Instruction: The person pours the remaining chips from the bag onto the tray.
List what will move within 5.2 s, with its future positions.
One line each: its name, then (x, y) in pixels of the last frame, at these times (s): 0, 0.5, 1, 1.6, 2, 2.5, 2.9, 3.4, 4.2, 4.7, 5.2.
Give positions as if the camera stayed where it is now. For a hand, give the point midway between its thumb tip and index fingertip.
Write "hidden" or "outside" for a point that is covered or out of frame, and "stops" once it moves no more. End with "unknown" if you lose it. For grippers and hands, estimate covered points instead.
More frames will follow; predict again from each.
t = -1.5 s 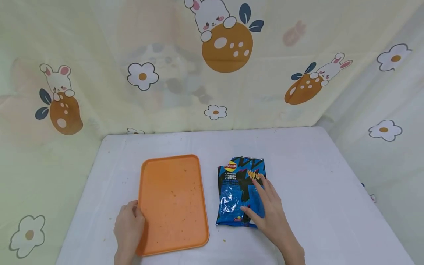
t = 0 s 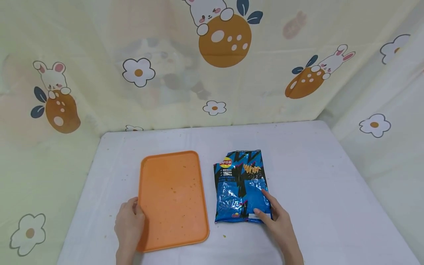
blue chip bag: (241, 187) (239, 186) (239, 183) (241, 177) (239, 174) (234, 170) (226, 166) (214, 164) (189, 178) (185, 179) (186, 181)
right hand: (263, 195) (261, 197) (262, 196) (264, 192) (261, 190) (256, 189) (253, 187) (245, 182) (221, 180) (215, 177) (214, 178)

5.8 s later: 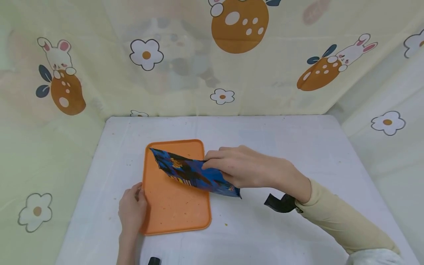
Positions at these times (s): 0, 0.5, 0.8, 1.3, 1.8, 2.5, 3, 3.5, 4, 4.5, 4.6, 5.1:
blue chip bag: (195, 172) (196, 172) (196, 169) (199, 168) (198, 168) (198, 160) (200, 160) (210, 161) (213, 170) (211, 175) (211, 175) (221, 170)
right hand: (222, 169) (220, 168) (222, 165) (225, 163) (222, 162) (224, 155) (228, 156) (240, 163) (243, 173) (242, 177) (242, 178) (253, 180)

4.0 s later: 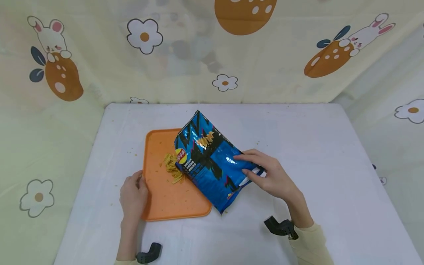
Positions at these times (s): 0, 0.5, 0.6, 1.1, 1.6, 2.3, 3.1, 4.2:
blue chip bag: (214, 161) (212, 166) (212, 166) (223, 162) (235, 161) (269, 161) (294, 151) (274, 149)
right hand: (246, 165) (244, 169) (244, 170) (256, 172) (265, 174) (295, 177) (315, 168) (290, 165)

